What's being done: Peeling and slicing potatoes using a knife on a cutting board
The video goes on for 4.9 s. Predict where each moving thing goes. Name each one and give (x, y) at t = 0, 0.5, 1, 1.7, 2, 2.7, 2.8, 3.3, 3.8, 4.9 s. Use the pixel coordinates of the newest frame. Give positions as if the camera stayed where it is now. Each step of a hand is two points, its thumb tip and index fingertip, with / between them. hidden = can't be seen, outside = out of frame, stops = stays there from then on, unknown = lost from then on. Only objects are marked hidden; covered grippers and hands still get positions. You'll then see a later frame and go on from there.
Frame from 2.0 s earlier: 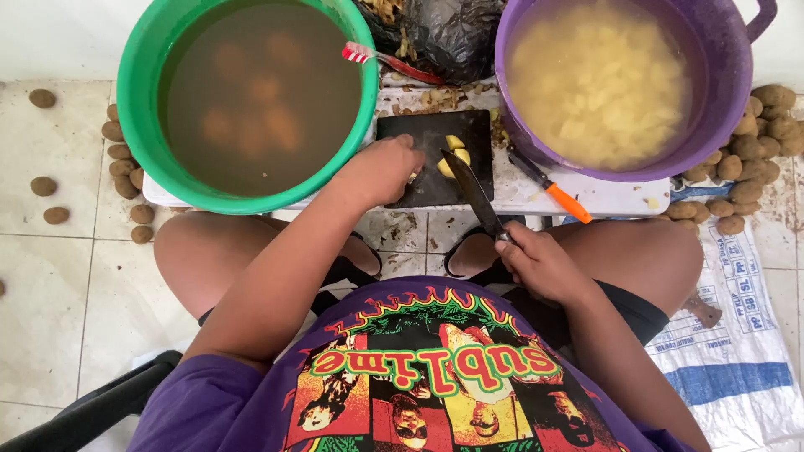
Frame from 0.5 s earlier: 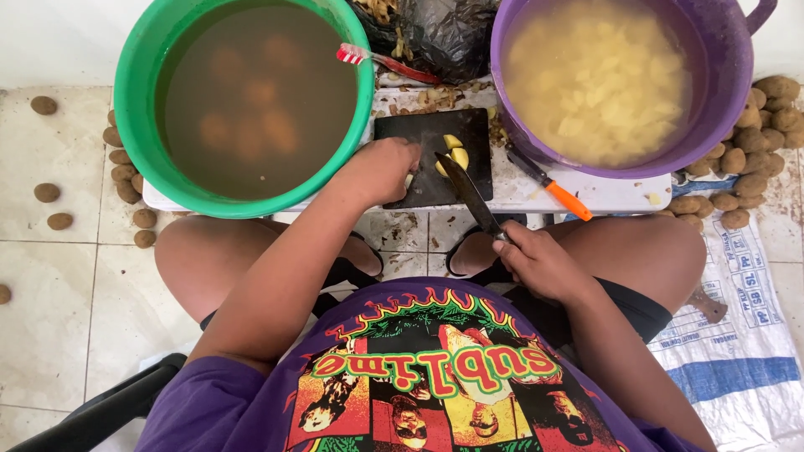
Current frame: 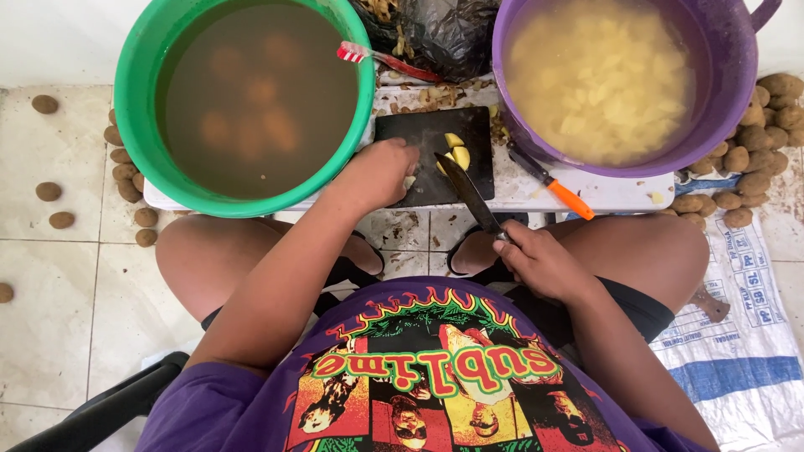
large knife with wooden handle: (481, 211) (479, 242) (470, 243) (468, 241) (469, 239) (470, 241) (471, 241) (475, 236) (474, 236) (484, 229)
left hand: (396, 186)/(401, 179) (397, 188)/(402, 179) (396, 189)/(406, 172) (398, 186)/(413, 171) (401, 186)/(413, 174) (408, 187)/(414, 177) (410, 182)/(414, 179) (411, 181)/(412, 180) (444, 122)/(449, 147) (409, 184)/(409, 180)
right hand: (497, 243)/(504, 257) (495, 260)/(491, 276) (475, 247)/(472, 266) (471, 241)/(467, 260) (473, 241)/(465, 253) (474, 246)/(472, 261) (475, 246)/(475, 260) (480, 242)/(481, 258) (478, 241)/(492, 258) (489, 235)/(489, 255)

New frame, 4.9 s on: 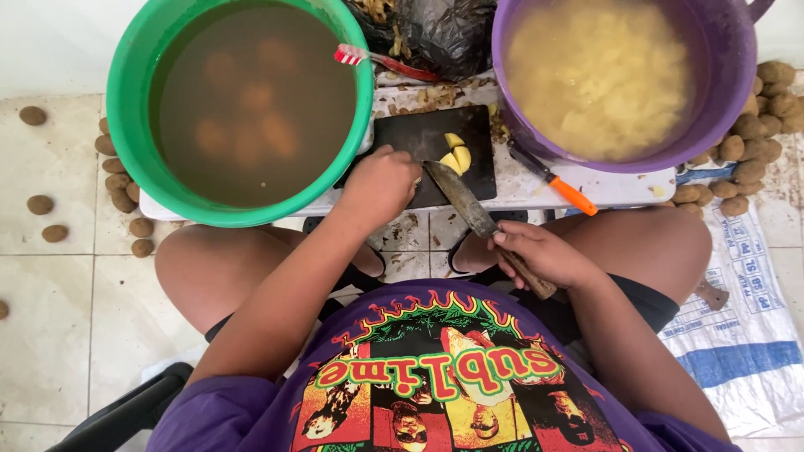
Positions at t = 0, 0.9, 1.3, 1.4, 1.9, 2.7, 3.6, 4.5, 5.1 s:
large knife with wooden handle: (489, 230) (485, 237) (517, 205) (518, 203) (517, 201) (467, 215) (456, 221) (451, 215) (458, 218)
small peeled potato piece: (416, 181) (601, 40) hidden hidden hidden hidden hidden hidden hidden
peeled potato wedge: (454, 139) (454, 139) (454, 139) (454, 139) (458, 141) (409, 167) stops
left hand: (410, 186)/(410, 181) (500, 120)/(509, 85) (450, 174)/(457, 142) (446, 177)/(454, 149) (452, 138)/(461, 138) (401, 175)/(406, 171) stops
right hand: (494, 236)/(495, 255) (493, 242)/(495, 259) (528, 221)/(511, 226) (528, 220)/(514, 223) (528, 217)/(510, 224) (480, 255)/(483, 243) (468, 256)/(472, 233) (462, 245)/(473, 241) (473, 251)/(481, 242)

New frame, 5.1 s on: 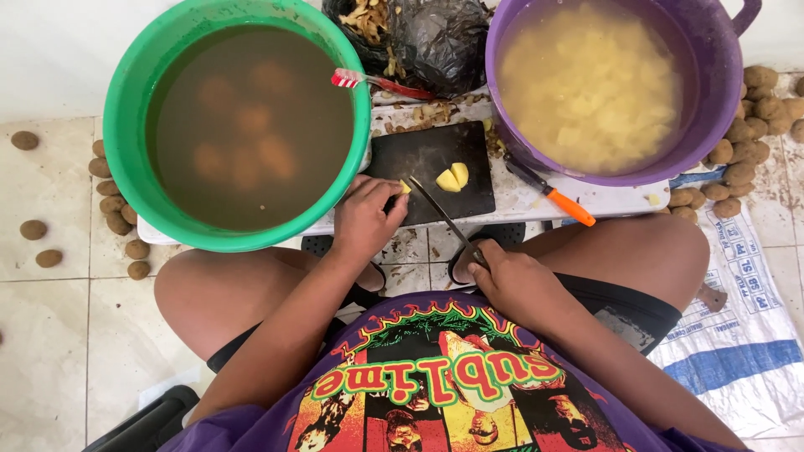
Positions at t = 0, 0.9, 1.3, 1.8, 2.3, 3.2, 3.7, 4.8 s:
right hand: (474, 267)/(481, 256) (472, 271)/(481, 261) (461, 265)/(472, 258) (457, 263)/(470, 259) (457, 265)/(472, 260) (470, 276)/(481, 267) (470, 276)/(482, 269) (454, 266)/(469, 265)

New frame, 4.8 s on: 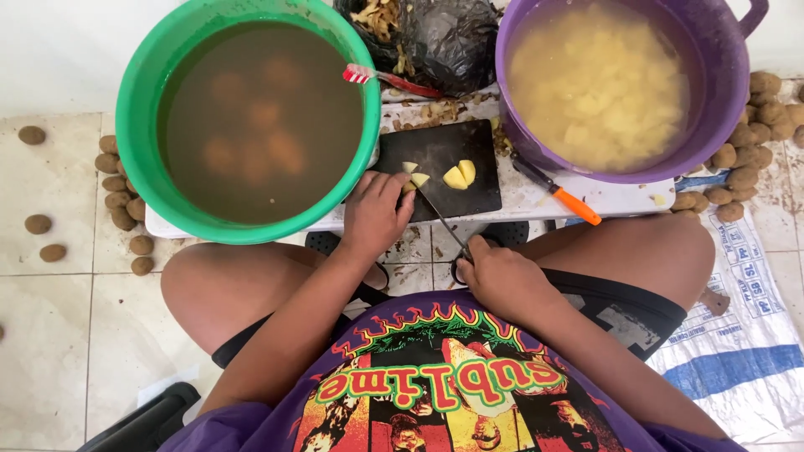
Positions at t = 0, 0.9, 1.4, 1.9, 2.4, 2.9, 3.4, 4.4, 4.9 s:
large knife with wooden handle: (452, 232) (465, 246) (460, 241) (460, 242) (449, 231) (449, 231) (453, 235) (463, 244) (459, 241)
right hand: (460, 263)/(475, 263) (481, 279)/(494, 276) (478, 278)/(489, 274) (476, 278)/(488, 274) (461, 265)/(476, 264) (460, 264)/(474, 265) (465, 270)/(483, 271) (477, 277)/(491, 272) (473, 274)/(486, 271)

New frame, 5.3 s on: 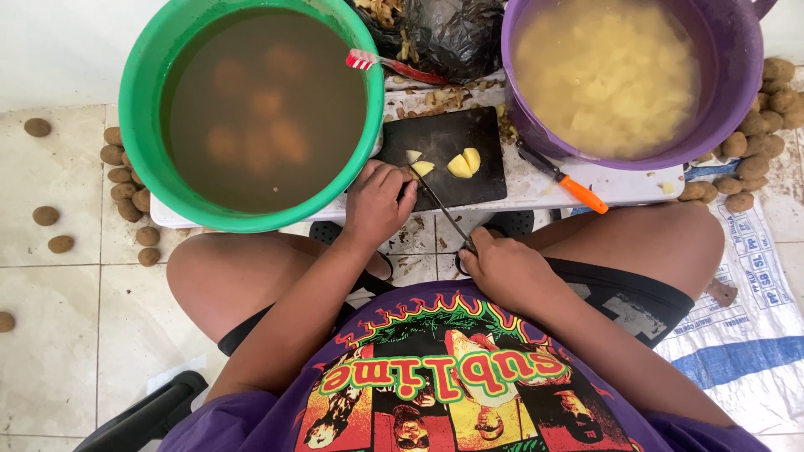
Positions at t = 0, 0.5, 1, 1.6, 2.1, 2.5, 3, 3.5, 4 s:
large knife with wooden handle: (452, 221) (452, 220) (471, 233) (466, 231) (466, 228) (466, 228) (465, 228) (463, 227) (454, 222)
right hand: (463, 253)/(478, 254) (464, 254)/(480, 255) (488, 269)/(501, 266) (483, 267)/(496, 260) (484, 266)/(496, 260) (483, 266)/(495, 258) (483, 264)/(495, 258) (480, 263)/(493, 259) (465, 253)/(480, 253)

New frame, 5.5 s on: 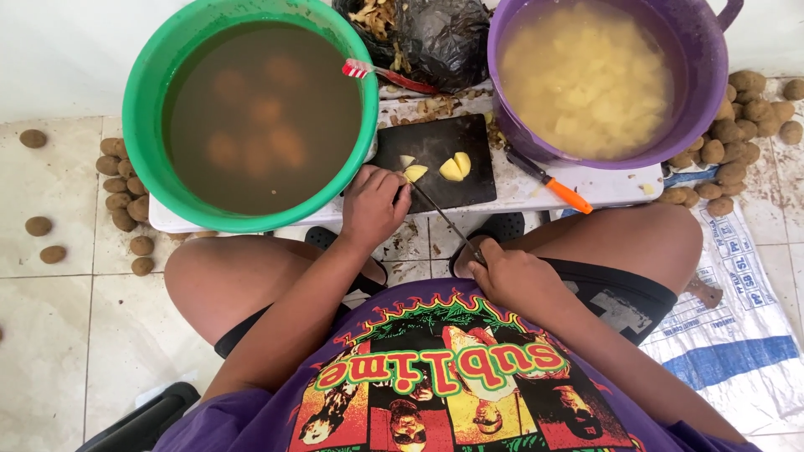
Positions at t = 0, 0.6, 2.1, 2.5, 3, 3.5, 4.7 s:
large knife with wooden handle: (456, 230) (453, 230) (462, 235) (456, 228) (453, 228) (442, 220) (456, 232)
right hand: (474, 264)/(488, 260) (471, 266)/(487, 263) (480, 267)/(495, 264) (474, 264)/(489, 257) (472, 262)/(489, 260) (458, 252)/(475, 252) (469, 262)/(487, 261)

